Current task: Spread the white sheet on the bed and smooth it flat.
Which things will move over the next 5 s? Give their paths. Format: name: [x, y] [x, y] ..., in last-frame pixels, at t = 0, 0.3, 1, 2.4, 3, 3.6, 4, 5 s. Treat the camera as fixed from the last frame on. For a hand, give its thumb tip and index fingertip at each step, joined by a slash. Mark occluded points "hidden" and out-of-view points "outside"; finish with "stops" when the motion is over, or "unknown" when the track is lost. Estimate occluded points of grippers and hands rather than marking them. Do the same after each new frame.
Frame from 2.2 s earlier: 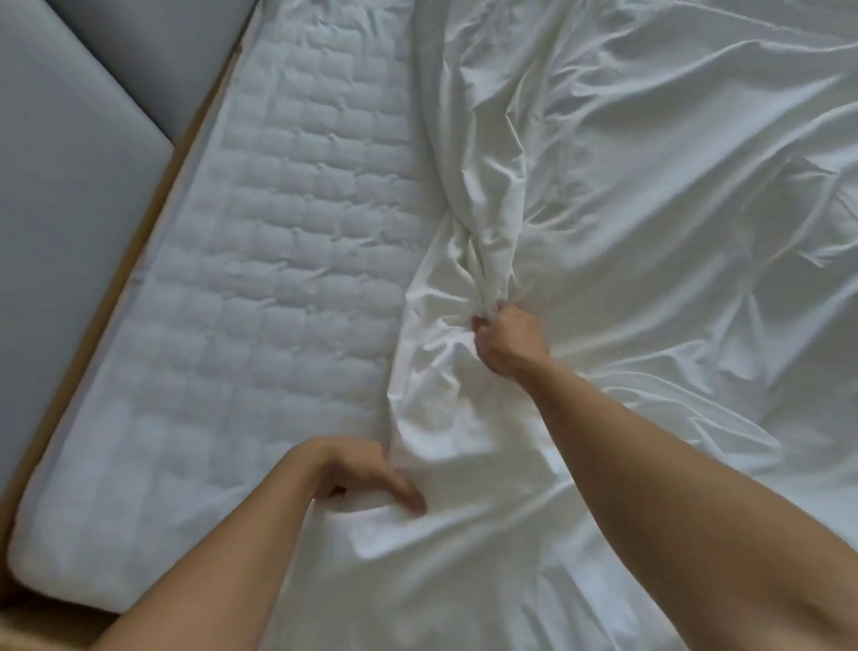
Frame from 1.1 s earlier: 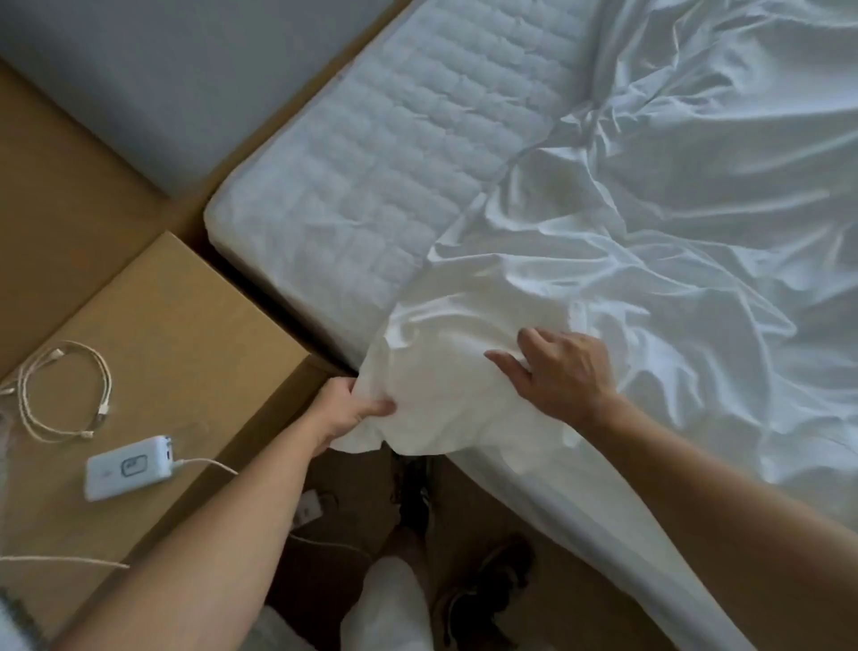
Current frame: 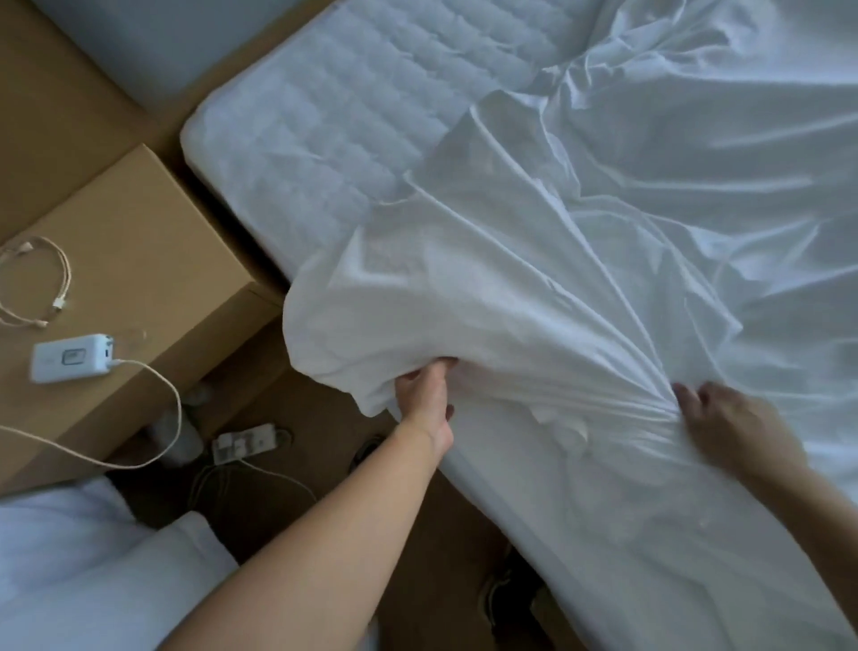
white sheet: [630, 255] [658, 215] [589, 231] [562, 240] [508, 259] [537, 262] [614, 245] outside
left hand: [459, 355]/[438, 353] [487, 392]/[479, 374] [402, 307]/[364, 301] [358, 303]/[348, 323] [275, 271]/[263, 288] [435, 384]/[440, 388] [503, 379]/[501, 387] outside
right hand: [678, 387]/[704, 423] [672, 384]/[689, 383] [588, 284]/[603, 298] [549, 335]/[555, 334] [505, 311]/[532, 329] [513, 336]/[550, 358] [614, 367]/[641, 367] outside

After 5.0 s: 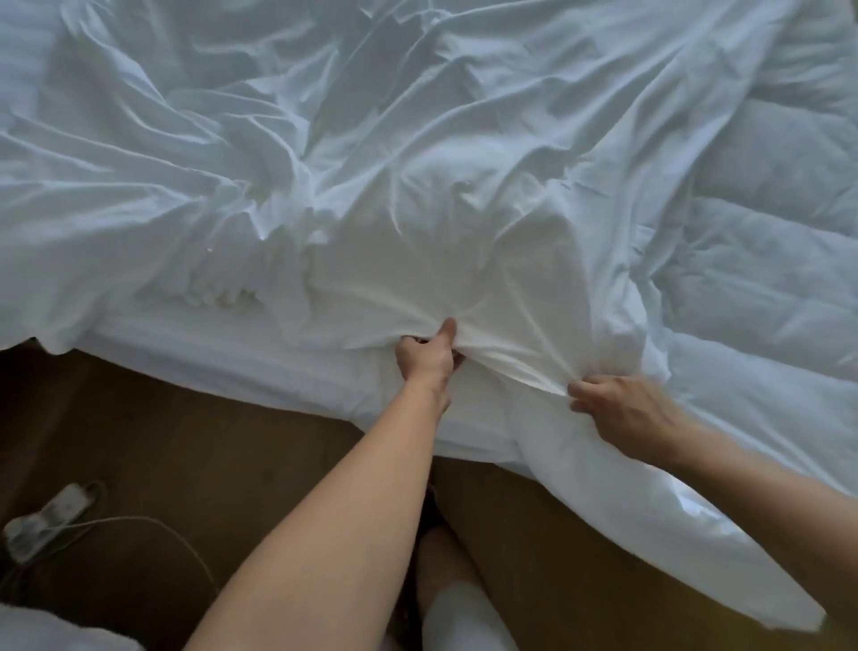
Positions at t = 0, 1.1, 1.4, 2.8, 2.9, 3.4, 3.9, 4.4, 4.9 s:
white sheet: [389, 174] [525, 202] [483, 202] [544, 223] [525, 230] [508, 243] [467, 240] [495, 248] [529, 239]
left hand: [454, 321]/[443, 330] [584, 326]/[522, 323] [548, 264]/[523, 276] [614, 415]/[597, 406] [617, 423]/[576, 396] [483, 364]/[464, 374] [494, 349]/[467, 350] [524, 397]/[541, 429] [625, 491]/[656, 538]
right hand: [582, 405]/[590, 405] [670, 400]/[616, 396] [608, 438]/[589, 417] [624, 393]/[617, 392] [632, 387]/[610, 384] [580, 332]/[534, 312] [544, 310]/[577, 315] [564, 319]/[599, 339] [576, 319]/[588, 342]

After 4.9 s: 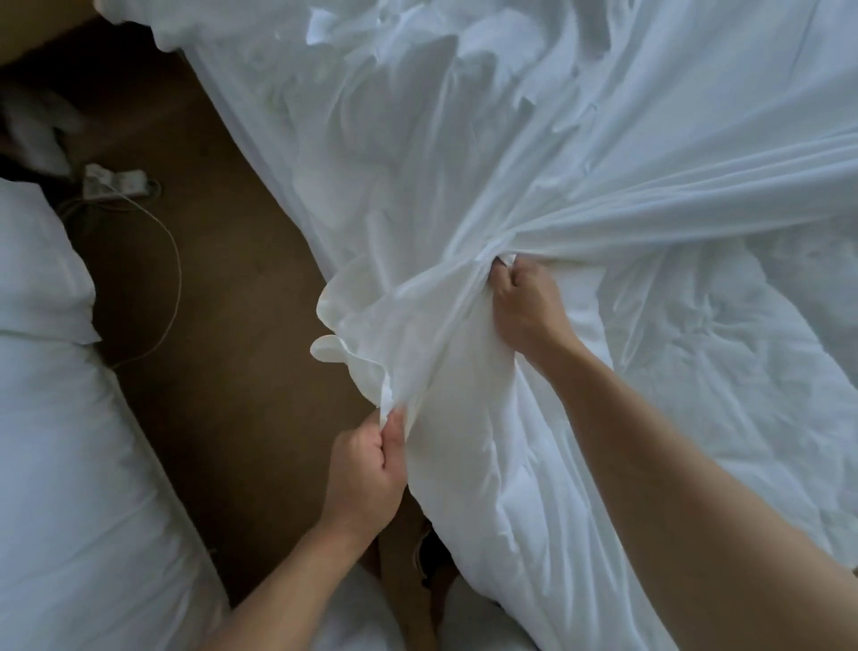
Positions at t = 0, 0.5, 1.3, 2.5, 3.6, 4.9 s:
white sheet: [496, 134] [557, 149] [530, 99] [446, 78] [491, 129] [448, 109]
left hand: [400, 407]/[393, 461] [435, 466]/[420, 482] [528, 174]/[490, 184] [518, 232]/[474, 251] [489, 228]/[466, 237] [397, 254]/[433, 253]
right hand: [503, 264]/[499, 294] [460, 369]/[468, 358] [426, 309]/[400, 307] [467, 306]/[494, 322] [475, 479]/[473, 471] [489, 323]/[486, 314]

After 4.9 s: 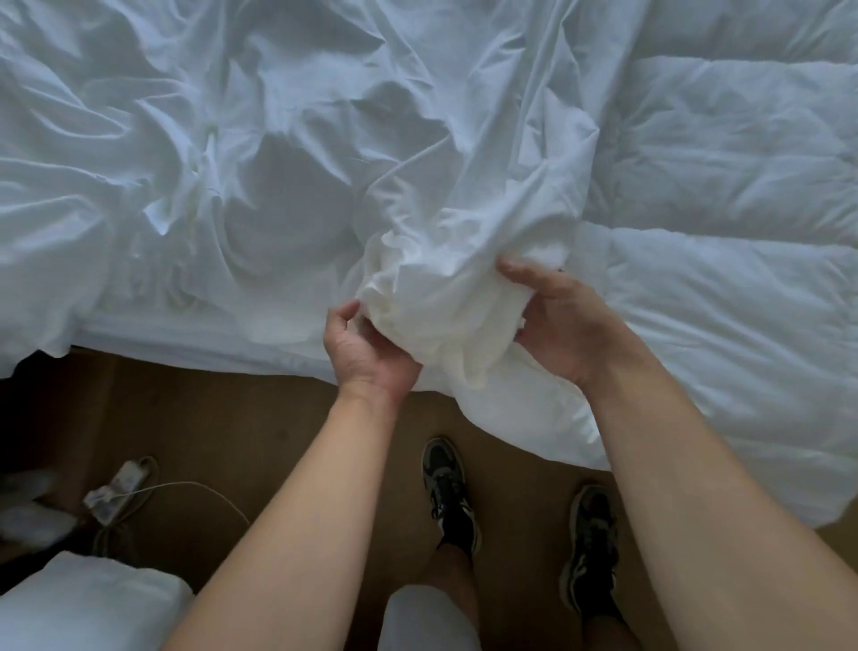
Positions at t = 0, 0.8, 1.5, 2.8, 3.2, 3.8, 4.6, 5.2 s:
white sheet: [308, 161] [259, 152] [266, 146] [345, 123] [354, 130] [416, 196] [461, 196] [521, 176]
left hand: [376, 298]/[399, 271] [332, 220]/[356, 230] [310, 177]/[322, 196] unknown
right hand: [493, 267]/[482, 266] [385, 257]/[393, 262] [366, 208]/[370, 210] [404, 304]/[433, 285] [387, 320]/[408, 308] [553, 371]/[540, 397] [652, 399]/[625, 452] [637, 422]/[621, 461]

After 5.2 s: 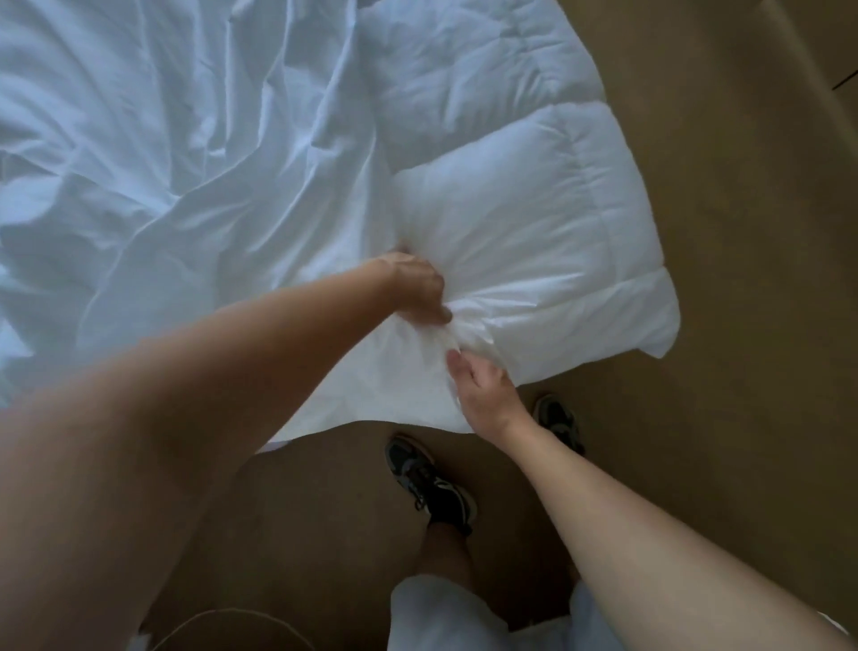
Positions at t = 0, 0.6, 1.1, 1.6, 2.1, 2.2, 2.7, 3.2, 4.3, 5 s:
white sheet: [214, 201] [212, 195] [201, 245] [228, 245] [296, 238] [304, 236] [287, 248] [246, 248] [280, 262] [269, 279]
white quilted duvet: [523, 201] [523, 201] [523, 201] [523, 201] [523, 201] [523, 201] [523, 201] [523, 201] [534, 230] [638, 37]
left hand: [450, 307]/[422, 299] [376, 321]/[400, 280] [326, 349]/[339, 322] [316, 378]/[333, 344] [516, 450]/[513, 438] [554, 394]/[535, 390] [520, 369]/[506, 346] [424, 341]/[415, 360] [392, 434]/[377, 428] [426, 425]/[408, 443]
right hand: [450, 349]/[457, 388] [476, 338]/[496, 370] [478, 339]/[471, 383] [465, 377]/[467, 385] [543, 345]/[530, 360] [556, 344]/[533, 356] [558, 291]/[515, 272] [409, 302]/[394, 296] [386, 328]/[359, 324] [440, 362]/[379, 339]

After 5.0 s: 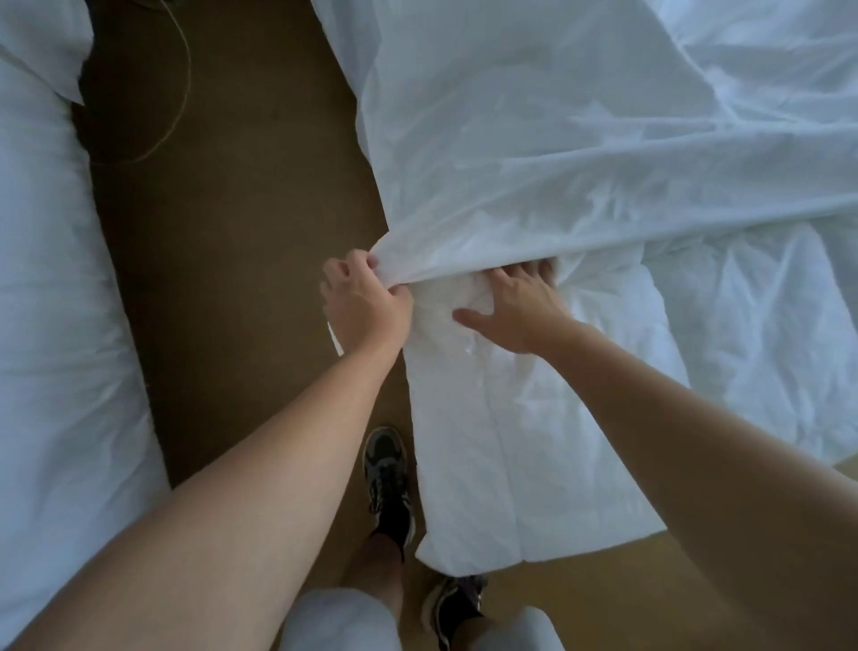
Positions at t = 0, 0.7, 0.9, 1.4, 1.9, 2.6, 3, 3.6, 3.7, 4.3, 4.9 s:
white sheet: [576, 128] [652, 237] [692, 246] [679, 250] [610, 242] [631, 266] [712, 294] [743, 267] [729, 257] [672, 183] [748, 121]
white quilted duvet: [590, 430] [590, 430] [590, 430] [590, 430] [590, 430] [646, 488] [623, 494] [589, 503] [584, 495] [606, 462] [683, 450]
left hand: [390, 286]/[374, 264] [453, 399]/[439, 392] [428, 422]/[419, 400] [456, 366]/[433, 357] [431, 378]/[445, 379] [460, 472]/[476, 451] unknown
right hand: [455, 308]/[483, 247] [614, 443]/[595, 445] [621, 460]/[596, 458] [529, 451]/[515, 438] [487, 440]/[490, 411] [451, 423]/[458, 452] [481, 460]/[485, 485] [543, 379]/[550, 434] [513, 365]/[555, 432] [577, 284]/[582, 291] [590, 224]/[619, 241]

